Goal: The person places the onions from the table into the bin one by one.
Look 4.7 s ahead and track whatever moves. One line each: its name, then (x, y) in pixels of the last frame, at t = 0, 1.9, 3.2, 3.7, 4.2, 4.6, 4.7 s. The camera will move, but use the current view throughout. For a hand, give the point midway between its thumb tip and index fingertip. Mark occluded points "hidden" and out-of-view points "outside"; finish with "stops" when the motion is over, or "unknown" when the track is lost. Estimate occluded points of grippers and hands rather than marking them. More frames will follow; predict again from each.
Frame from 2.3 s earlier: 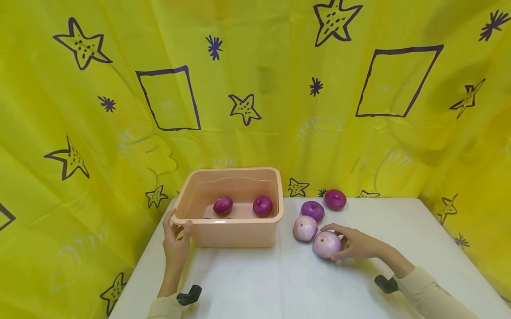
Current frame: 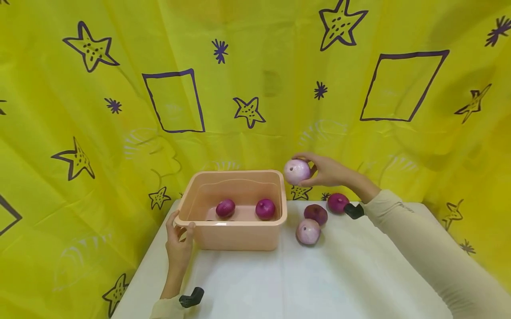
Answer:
large pale purple onion: (297, 171) (243, 207) stops
right hand: (300, 173) (240, 179) (319, 184) (336, 199) (339, 204) stops

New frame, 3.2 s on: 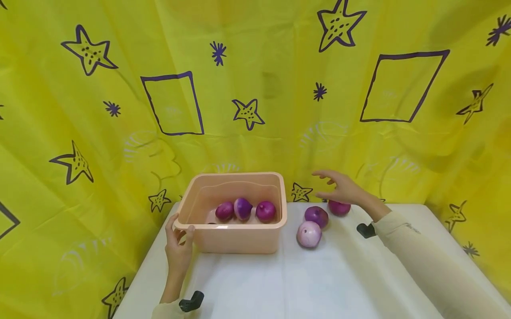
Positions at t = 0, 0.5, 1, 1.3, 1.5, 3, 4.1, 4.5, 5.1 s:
dark red onion: (339, 207) (339, 207) (339, 205) (339, 205) (339, 205) (340, 183) (317, 170) (285, 169) (249, 175)
right hand: (319, 186) (337, 201) (340, 206) (339, 206) (339, 206) (343, 186) (320, 173) (288, 171) (251, 177)

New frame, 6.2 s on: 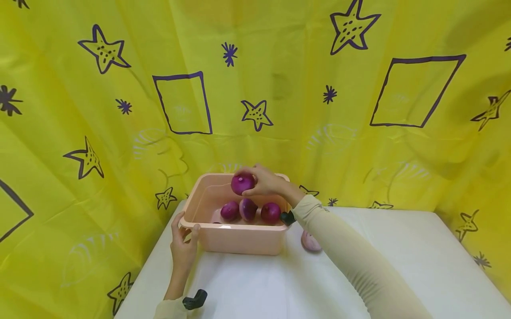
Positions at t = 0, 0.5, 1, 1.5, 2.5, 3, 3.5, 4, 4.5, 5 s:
dark red onion: (243, 183) (234, 218) stops
purple onion with pale underside: (321, 220) (321, 220) (321, 220) (321, 220) (321, 220) (321, 220) (322, 219) (322, 219) (330, 214) (334, 197)
right hand: (242, 186) (242, 182) (252, 180) (289, 181) (324, 206) (326, 221) (325, 222) (325, 222) (331, 217) (337, 201)

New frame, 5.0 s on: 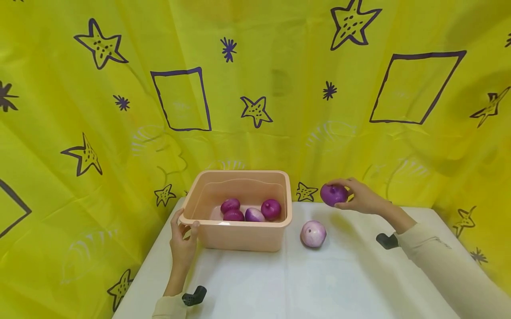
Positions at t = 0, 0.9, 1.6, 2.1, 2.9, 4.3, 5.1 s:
purple onion with pale underside: (334, 194) (329, 180) (286, 174) (254, 177) (241, 181) (249, 208) (249, 208)
right hand: (336, 197) (331, 184) (288, 178) (255, 181) (241, 185) (264, 178) (313, 193)

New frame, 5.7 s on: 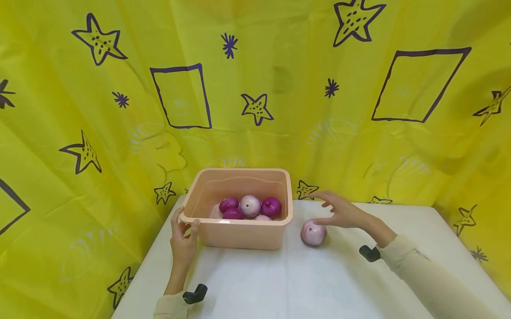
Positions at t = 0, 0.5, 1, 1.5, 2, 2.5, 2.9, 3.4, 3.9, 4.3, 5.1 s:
pale pink onion: (313, 233) (313, 233) (314, 232) (314, 232) (319, 219) (324, 194) (324, 178) (320, 170) (311, 169) (292, 165) (251, 169)
right hand: (315, 210) (317, 229) (316, 234) (316, 234) (321, 221) (327, 196) (328, 180) (324, 172) (313, 171) (293, 167) (251, 171)

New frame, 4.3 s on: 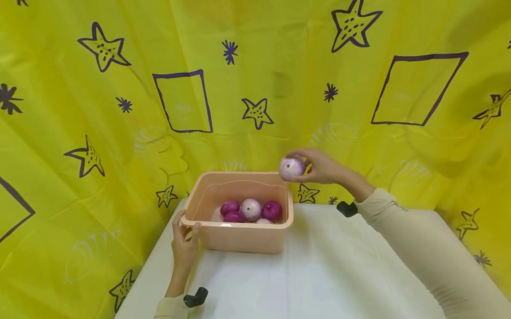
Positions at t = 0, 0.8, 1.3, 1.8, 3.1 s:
pale pink onion: (291, 168) (251, 172) (247, 176) (251, 215) (251, 215)
right hand: (293, 170) (251, 174) (247, 177) (246, 177) (324, 192)

